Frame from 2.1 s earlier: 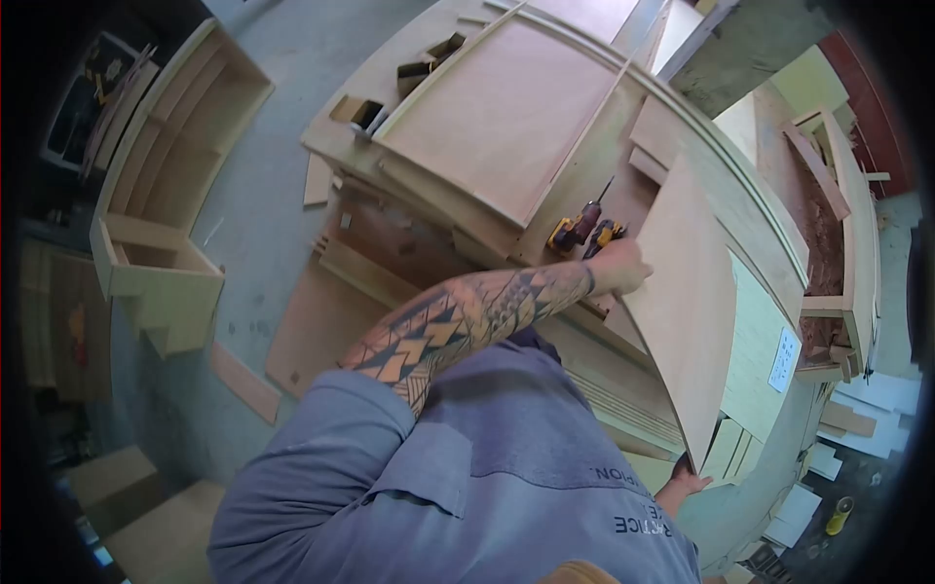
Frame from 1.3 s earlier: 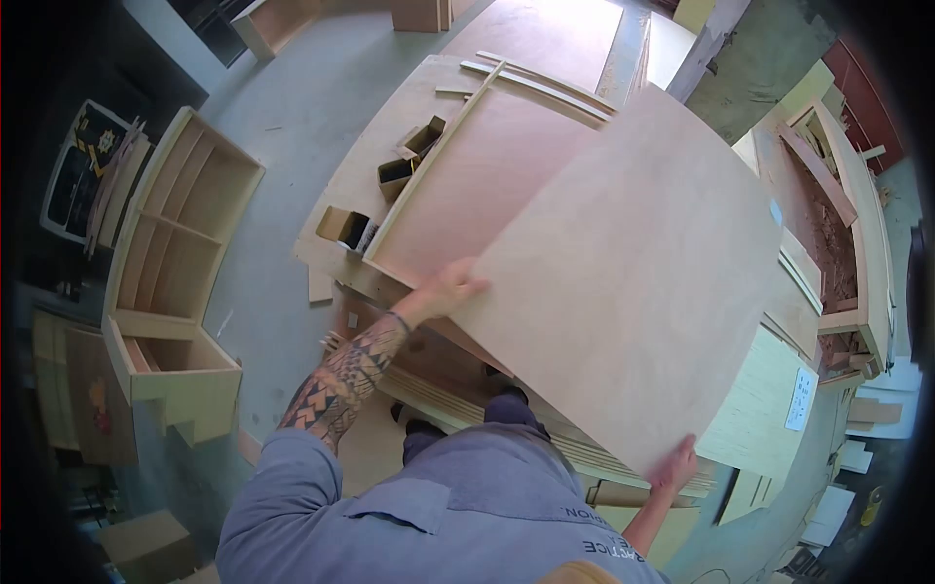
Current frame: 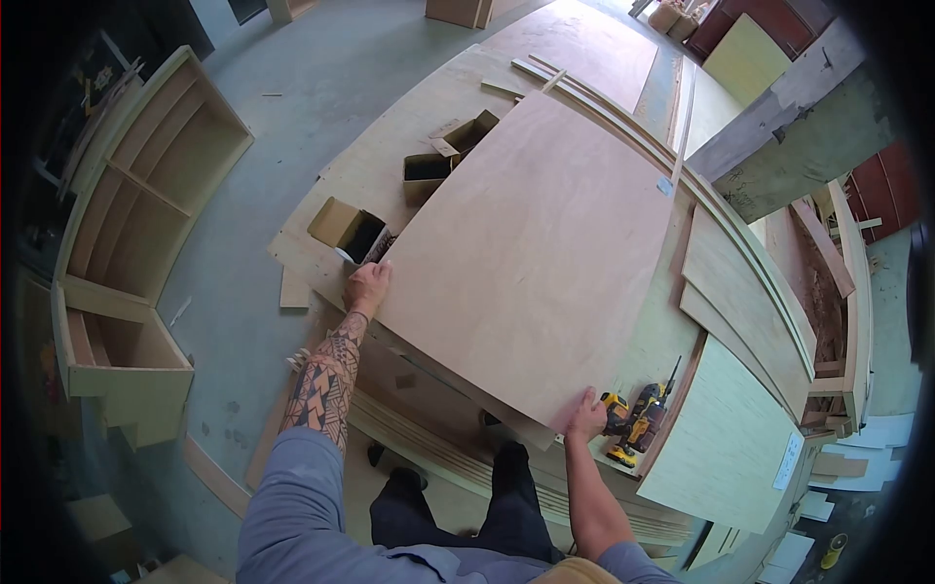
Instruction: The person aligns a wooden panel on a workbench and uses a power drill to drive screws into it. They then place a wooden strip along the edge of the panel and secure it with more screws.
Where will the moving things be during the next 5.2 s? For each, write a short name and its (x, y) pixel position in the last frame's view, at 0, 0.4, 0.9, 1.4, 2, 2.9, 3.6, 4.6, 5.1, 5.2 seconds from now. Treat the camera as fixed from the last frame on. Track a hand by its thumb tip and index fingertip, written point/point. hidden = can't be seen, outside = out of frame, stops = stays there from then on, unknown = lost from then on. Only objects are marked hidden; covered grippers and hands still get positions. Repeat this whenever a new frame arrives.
large plywood panel with sticker: (538, 255) (535, 253) (529, 254) (529, 251) (531, 252) (545, 256) (544, 261) (532, 259) (538, 237) (538, 237)
left hand: (388, 262)/(380, 273) (394, 269)/(383, 249) (369, 300)/(367, 275) (375, 288)/(377, 267) (370, 286)/(373, 270) (371, 286)/(377, 270) (366, 284)/(370, 272) (371, 284)/(371, 276) (375, 398)/(359, 380) (375, 450)/(363, 435)
right hand: (591, 387)/(585, 409) (594, 386)/(596, 395) (557, 431)/(577, 416) (564, 416)/(579, 409) (569, 418)/(581, 411) (565, 419)/(573, 414) (569, 423)/(574, 421) (569, 419)/(574, 419) (652, 424)/(663, 432) (631, 423)/(632, 427)

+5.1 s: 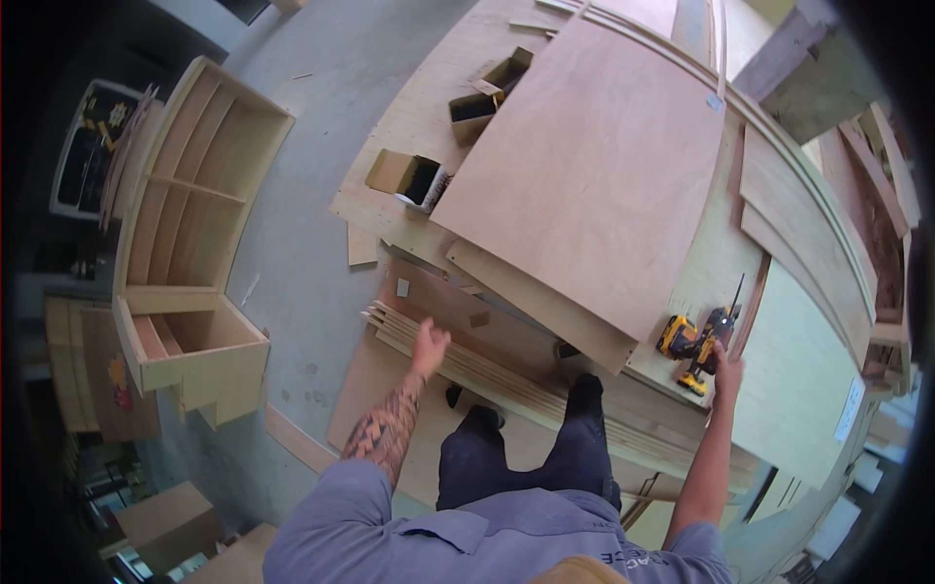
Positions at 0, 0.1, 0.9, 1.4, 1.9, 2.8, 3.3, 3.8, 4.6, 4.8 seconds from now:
yellow and black cordless drill: (698, 339) (701, 333) (431, 392) (376, 488) (365, 446) (368, 363) (373, 324) (377, 289) (381, 260) (384, 249)
small black screw: hidden hidden hidden hidden hidden hidden (429, 239) (438, 230) (446, 206) (447, 203)
left hand: (448, 334)/(432, 318) (451, 385)/(439, 372) (428, 432)/(393, 383) (381, 481)/(377, 477) (369, 424)/(365, 425) (371, 343)/(371, 333) (377, 295)/(379, 293) (390, 260)/(387, 260) (402, 239)/(394, 236) (401, 230)/(392, 236)
right hand: (720, 347)/(731, 357) (699, 346)/(701, 350) (382, 434)/(407, 440) (412, 195)/(413, 196) (417, 193)/(421, 199) (434, 236)/(437, 234) (440, 229)/(434, 230) (443, 226)/(433, 225) (452, 233)/(447, 237) (547, 260)/(593, 261)

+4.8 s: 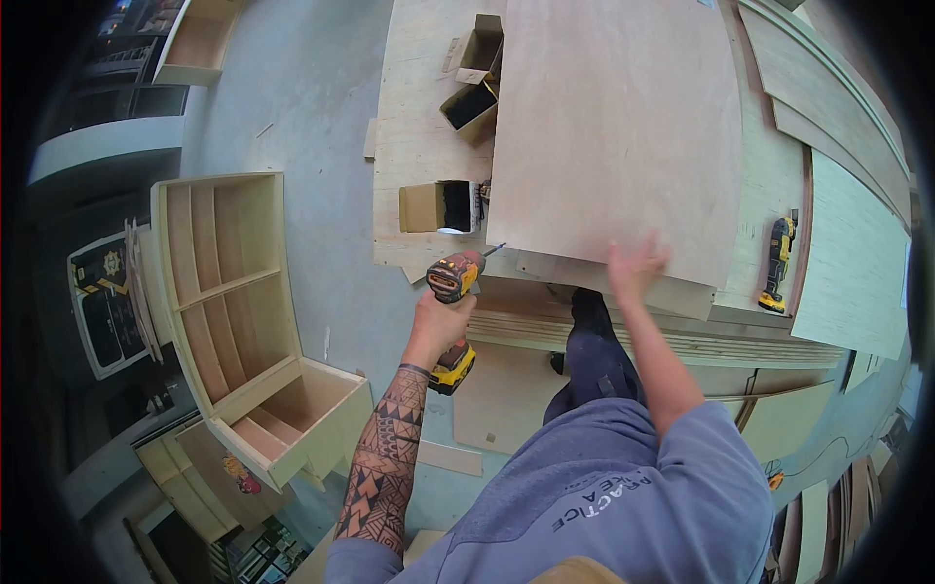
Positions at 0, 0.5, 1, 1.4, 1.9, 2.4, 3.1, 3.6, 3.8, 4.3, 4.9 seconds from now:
large plywood panel with sticker: (617, 120) (617, 120) (617, 120) (617, 120) (617, 120) (617, 120) (613, 84) (604, 88) (600, 89) (601, 98) (601, 98)
yellow and black cordless drill: (454, 299) (458, 295) (456, 295) (458, 294) (463, 298) (484, 308) (633, 198) (646, 189) stops
small black screw: (503, 245) (502, 248) (502, 254) (505, 254) (518, 258) (530, 254) hidden hidden hidden hidden hidden
left hand: (472, 297)/(464, 302) (477, 295)/(467, 294) (476, 289)/(469, 296) (474, 287)/(471, 294) (477, 291)/(477, 296) (501, 290)/(498, 297) (629, 221)/(629, 168) (649, 210)/(637, 157) (656, 212)/(637, 160) (663, 141)/(644, 97) outside
right hand: (614, 243)/(658, 230) (639, 260)/(703, 242) unknown

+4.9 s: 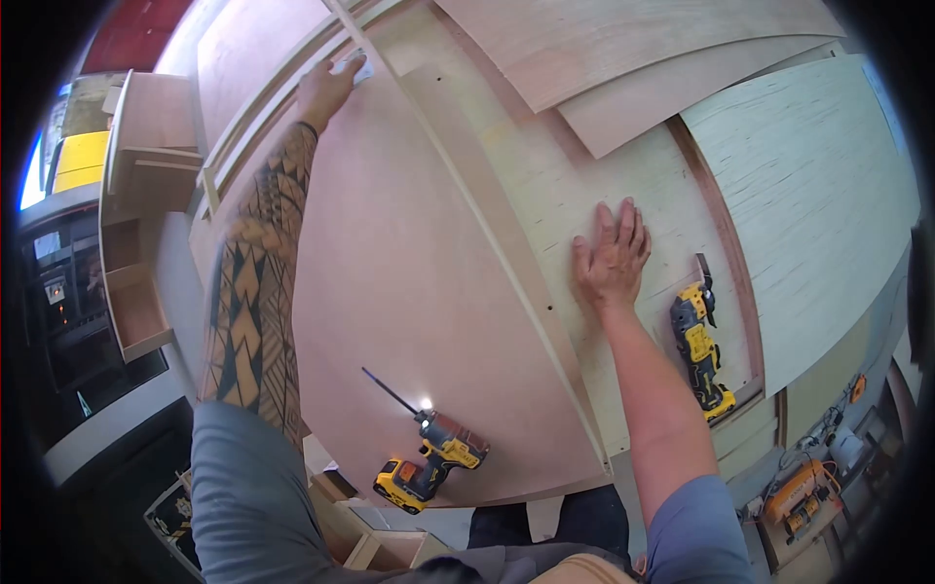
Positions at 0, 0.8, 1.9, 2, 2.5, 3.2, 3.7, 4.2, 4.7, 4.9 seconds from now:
yellow and black cordless drill: (438, 457) (438, 457) (438, 457) (438, 457) (438, 457) (438, 457) (438, 457) (447, 453) (438, 487) (466, 563)
long thin wooden strip: (475, 204) (455, 188) (474, 199) stops
small black screw: hidden hidden hidden hidden hidden (516, 520) hidden hidden hidden (568, 491)
left hand: (362, 56)/(331, 67) (377, 40)/(355, 55) (352, 168)/(335, 140) (324, 281)/(311, 255) (331, 516)/(325, 510) (354, 469)/(350, 468) (361, 512)/(354, 501) (432, 483)/(398, 457) (456, 501)/(434, 469) (487, 568)/(473, 545)
right hand: (581, 242)/(606, 205) (576, 244)/(605, 202) (574, 246)/(605, 202) (573, 246)/(604, 203) (605, 246)/(621, 216) (516, 525)/(522, 512) (434, 545)/(438, 531) (504, 540)/(508, 533) (577, 506)/(581, 498) (577, 492)/(575, 482)

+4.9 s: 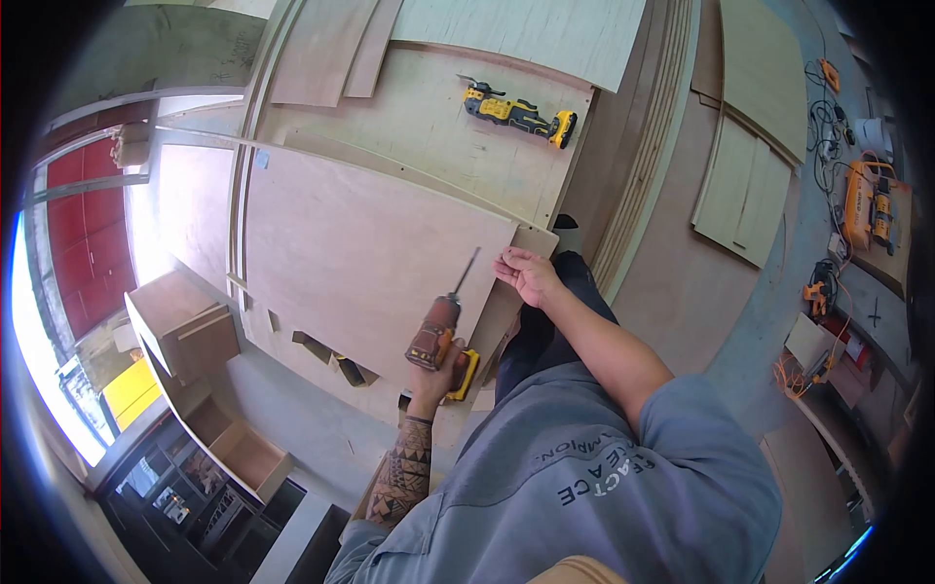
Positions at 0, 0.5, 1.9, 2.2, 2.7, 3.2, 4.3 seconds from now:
yellow and black cordless drill: (438, 343) (449, 335) (480, 300) (482, 299) (484, 296) (414, 330) (419, 315)
small black screw: (500, 258) (503, 260) (509, 240) (509, 237) (510, 237) hidden hidden
left hand: (458, 340)/(442, 329) (469, 336)/(466, 328) (492, 310)/(481, 305) (496, 305)/(484, 303) (500, 299)/(489, 292) (426, 334)/(410, 329) (413, 405)/(413, 403)
right hand: (505, 253)/(502, 249) (510, 251)/(503, 251) (498, 259)/(502, 264) (499, 261)/(502, 263) (503, 261)/(505, 261) (500, 259)/(510, 260) (502, 325)/(510, 321)

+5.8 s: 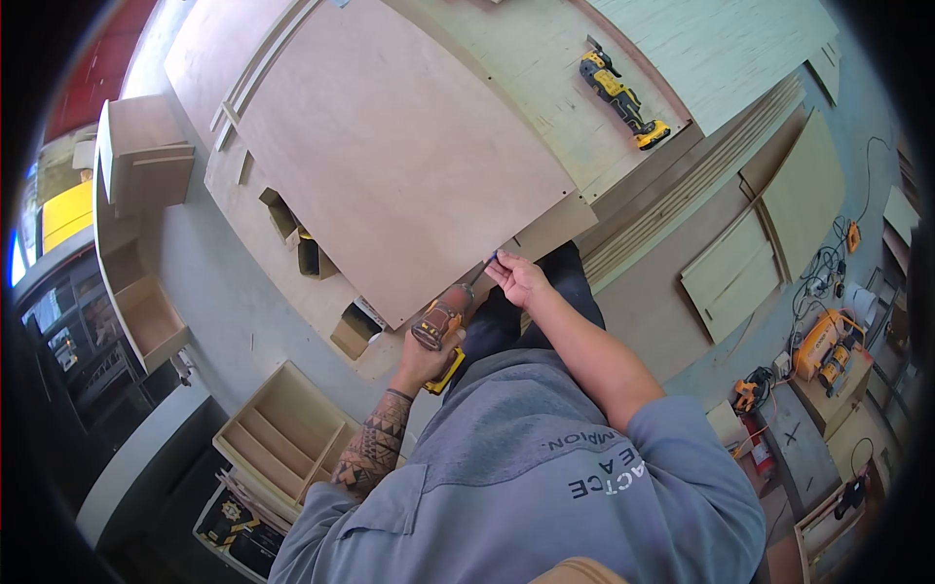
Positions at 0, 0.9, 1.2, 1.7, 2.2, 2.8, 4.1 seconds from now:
yellow and black cordless drill: (440, 328) (431, 341) (440, 331) (447, 321) (456, 317) (457, 322) (408, 160)
long thin wooden strip: (460, 61) (460, 61) (460, 61) (460, 61) (460, 61) (460, 61) (404, 11)
small black screw: (495, 255) (474, 272) (476, 263) (474, 261) stops
small black screw: (517, 241) (517, 241) (517, 241) (517, 241) (527, 238) (540, 163) hidden
left hand: (463, 337)/(452, 320) (449, 349)/(438, 330) (458, 336)/(445, 326) (459, 328)/(447, 325) (464, 328)/(454, 316) (470, 321)/(458, 316) (406, 144)/(392, 123)
right hand: (500, 251)/(496, 250) (478, 263)/(469, 266) (478, 261)/(466, 263) (523, 246)/(525, 257) (532, 245)/(539, 254) (558, 179)/(563, 175) (445, 45)/(448, 44)

